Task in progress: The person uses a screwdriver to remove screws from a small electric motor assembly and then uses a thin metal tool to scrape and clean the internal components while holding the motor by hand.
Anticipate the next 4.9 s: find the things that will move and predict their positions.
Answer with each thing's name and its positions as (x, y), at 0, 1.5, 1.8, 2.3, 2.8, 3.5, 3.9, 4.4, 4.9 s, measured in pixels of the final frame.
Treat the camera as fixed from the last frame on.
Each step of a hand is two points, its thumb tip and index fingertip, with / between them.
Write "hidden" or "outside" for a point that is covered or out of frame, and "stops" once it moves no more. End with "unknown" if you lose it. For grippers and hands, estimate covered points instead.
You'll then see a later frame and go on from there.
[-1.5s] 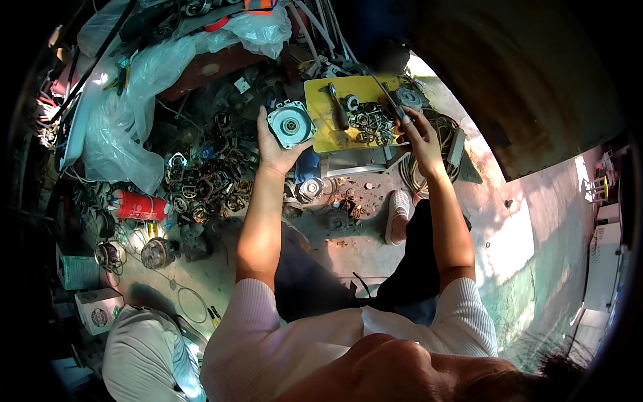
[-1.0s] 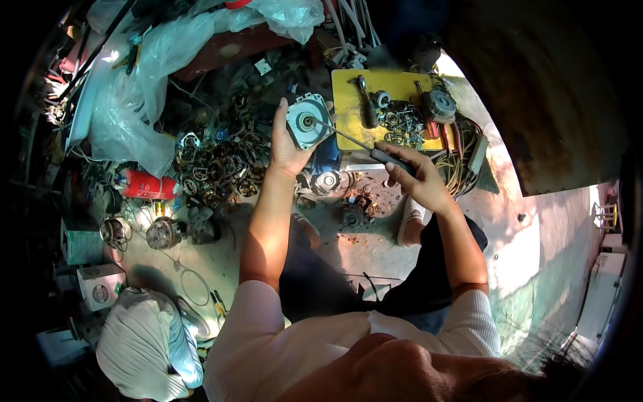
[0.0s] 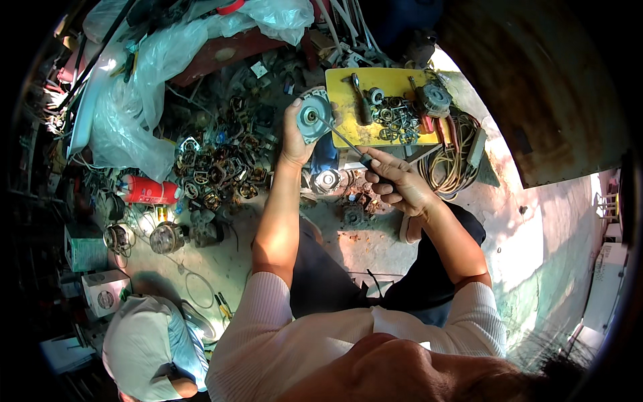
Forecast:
gray metal motor end cover: (313, 117) (329, 136) (333, 145) (348, 133) (349, 128) (325, 135) (331, 136) (339, 138) (352, 136)
long black-handled screwdriver: (362, 157) (373, 195) (372, 205) (371, 190) (369, 175) (369, 205) (369, 203) (361, 213) (360, 205)
left hand: (294, 98)/(324, 91) (303, 112)/(347, 111) (314, 119)/(356, 119) (330, 109)/(364, 117) (335, 108)/(356, 113) (300, 111)/(342, 111) (305, 112)/(348, 113) (314, 118)/(361, 114) (331, 116)/(373, 120)
right hand: (377, 162)/(360, 149) (382, 206)/(373, 178) (382, 222)/(374, 190) (371, 203)/(370, 176) (371, 192)/(372, 167) (378, 209)/(358, 206) (380, 206)/(360, 211) (376, 210)/(366, 233) (369, 202)/(359, 225)

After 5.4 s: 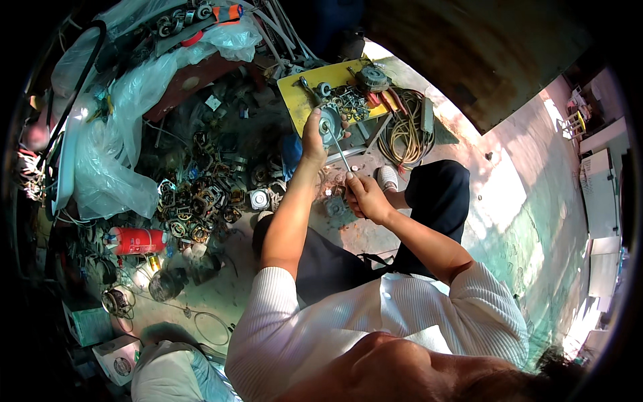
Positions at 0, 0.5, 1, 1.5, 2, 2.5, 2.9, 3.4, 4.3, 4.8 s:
gray metal motor end cover: (328, 125) (323, 130) (315, 113) (317, 110) (297, 109) (303, 108) (305, 108) (307, 107) (310, 117) (312, 121)
long black-handled screwdriver: (349, 171) (356, 160) (363, 90) (365, 69) (355, 111) (359, 113) (358, 114) (360, 119) (374, 104) (369, 108)
left hand: (316, 109)/(337, 111) (306, 112)/(331, 115) (295, 99)/(321, 99) (298, 94)/(323, 93) (274, 96)/(299, 93) (280, 95)/(305, 92) (287, 94)/(306, 92) (291, 94)/(308, 92) (291, 100)/(310, 102) (291, 103)/(312, 104)
right hand: (346, 175)/(349, 190) (355, 164)/(361, 177) (372, 95)/(374, 89) (381, 69)/(380, 67) (368, 103)/(364, 109) (373, 103)/(368, 112) (373, 105)/(367, 114) (372, 110)/(365, 118) (388, 100)/(385, 107) (381, 106)/(380, 112)

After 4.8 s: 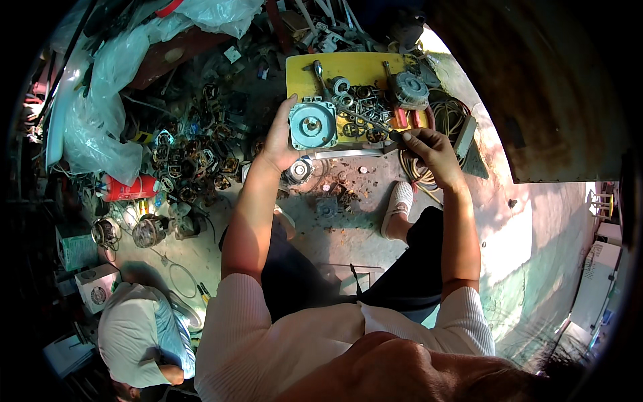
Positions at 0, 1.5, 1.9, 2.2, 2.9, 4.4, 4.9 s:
gray metal motor end cover: (312, 125) (305, 121) (310, 144) (302, 124) (307, 114) (329, 87) (319, 106)
long black-handled screwdriver: (390, 132) (377, 141) (370, 149) (372, 146) (382, 128) (410, 126) (400, 137)
left hand: (292, 97)/(320, 102) (282, 98)/(316, 98) (302, 112)/(322, 125) (284, 98)/(316, 102) (280, 93)/(313, 94) (343, 79)/(336, 76) (293, 83)/(320, 80)
right hand: (407, 135)/(403, 140) (384, 147)/(380, 138) (383, 159)/(381, 145) (385, 157)/(383, 143) (392, 140)/(394, 124) (420, 138)/(424, 126) (412, 147)/(414, 133)

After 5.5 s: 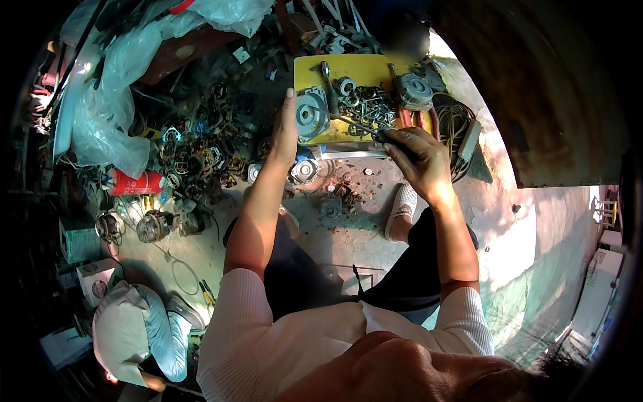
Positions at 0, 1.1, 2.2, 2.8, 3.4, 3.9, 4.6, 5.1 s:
gray metal motor end cover: (309, 115) (294, 118) (289, 126) (298, 88) (302, 91) stops
long black-handled screwdriver: (380, 135) (365, 143) (411, 137) (441, 83) (480, 99) (492, 111) (475, 98) (401, 226)
gray metal motor end cover: (415, 88) (415, 88) (415, 88) (415, 88) (415, 88) (416, 89) (403, 114) (329, 198)
square motor stator with yellow insulation: (413, 96) (413, 96) (413, 96) (413, 96) (413, 96) (415, 97) (404, 121) (332, 204)
left hand: (285, 92)/(312, 94) (259, 93)/(303, 93) (260, 101)/(296, 106) (288, 85)/(295, 86) (312, 82)/(282, 71) (410, 112)/(409, 58) (393, 139)/(398, 78) (327, 216)/(327, 165)
right hand: (391, 147)/(391, 131) (377, 152)/(375, 137) (423, 140)/(423, 134) (452, 100)/(446, 94) (482, 107)/(474, 104) (488, 114)/(481, 110) (468, 105)/(460, 94) (413, 224)/(410, 206)

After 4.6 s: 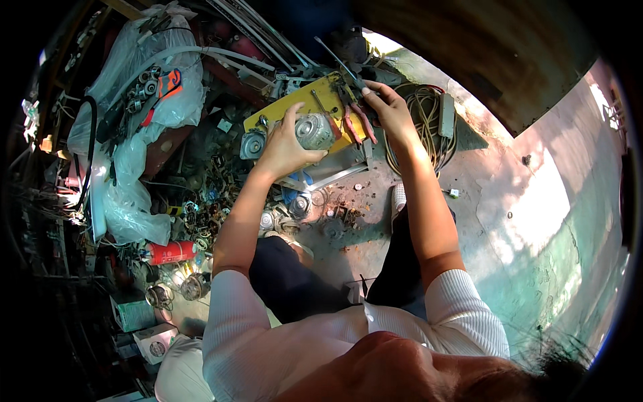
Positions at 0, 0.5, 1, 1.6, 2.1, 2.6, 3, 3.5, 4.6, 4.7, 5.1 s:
long black-handled screwdriver: (358, 82) (340, 216) (357, 218) (354, 117) (351, 110) stops
gray metal motor end cover: (312, 131) (287, 219) (295, 227) (271, 208) (260, 211) (269, 221) (278, 228) (289, 232) (279, 239) (279, 239) (271, 240)
square motor stator with yellow insulation: (316, 136) (291, 223) (297, 232) (280, 207) (268, 208) (279, 218) (291, 225) (299, 230) (307, 232) stops
left hand: (321, 153)/(302, 104) (299, 235)/(278, 194) (304, 238)/(290, 203) (293, 215)/(278, 193) (249, 208)/(280, 191) (257, 214)/(294, 206) (279, 230)/(298, 212) (293, 240)/(306, 217) (270, 242)/(296, 212) (268, 242)/(295, 212) (255, 243)/(284, 209)
right hand: (365, 90)/(361, 84) (362, 218)/(351, 203) (365, 228)/(362, 213) (368, 137)/(369, 118) (321, 158)/(327, 134) (284, 238)/(286, 195) (291, 239)/(300, 212) (297, 252)/(305, 219) (313, 237)/(312, 216) (314, 236)/(312, 217) (329, 233)/(312, 218)

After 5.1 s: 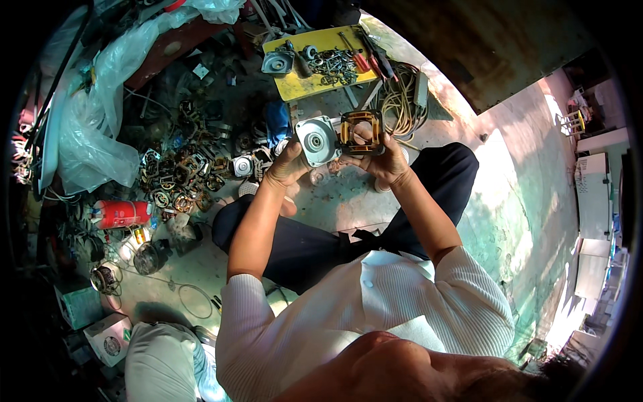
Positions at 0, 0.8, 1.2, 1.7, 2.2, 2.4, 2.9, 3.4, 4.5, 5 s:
gray metal motor end cover: (315, 141) (318, 139) (320, 139) (328, 141) (332, 142) (336, 141) (331, 145) (328, 147) (331, 159) (324, 149)
square motor stator with yellow insulation: (362, 133) (350, 124) (347, 117) (349, 118) (351, 122) (349, 122) (341, 140) (334, 143) (339, 129) (342, 131)
left hand: (298, 142)/(320, 118) (317, 143)/(324, 128) (322, 147)/(328, 130) (329, 141)/(340, 133) (335, 150)/(333, 124) (340, 149)/(331, 120) (338, 159)/(330, 129) (340, 161)/(331, 130) (323, 136)/(348, 148) (341, 159)/(336, 142)
right hand: (384, 132)/(355, 125) (338, 138)/(346, 120) (339, 124)/(362, 105) (352, 113)/(362, 106) (365, 110)/(353, 116) (363, 112)/(348, 116) (346, 121)/(342, 136) (337, 126)/(339, 139) (349, 117)/(342, 117) (351, 134)/(343, 129)

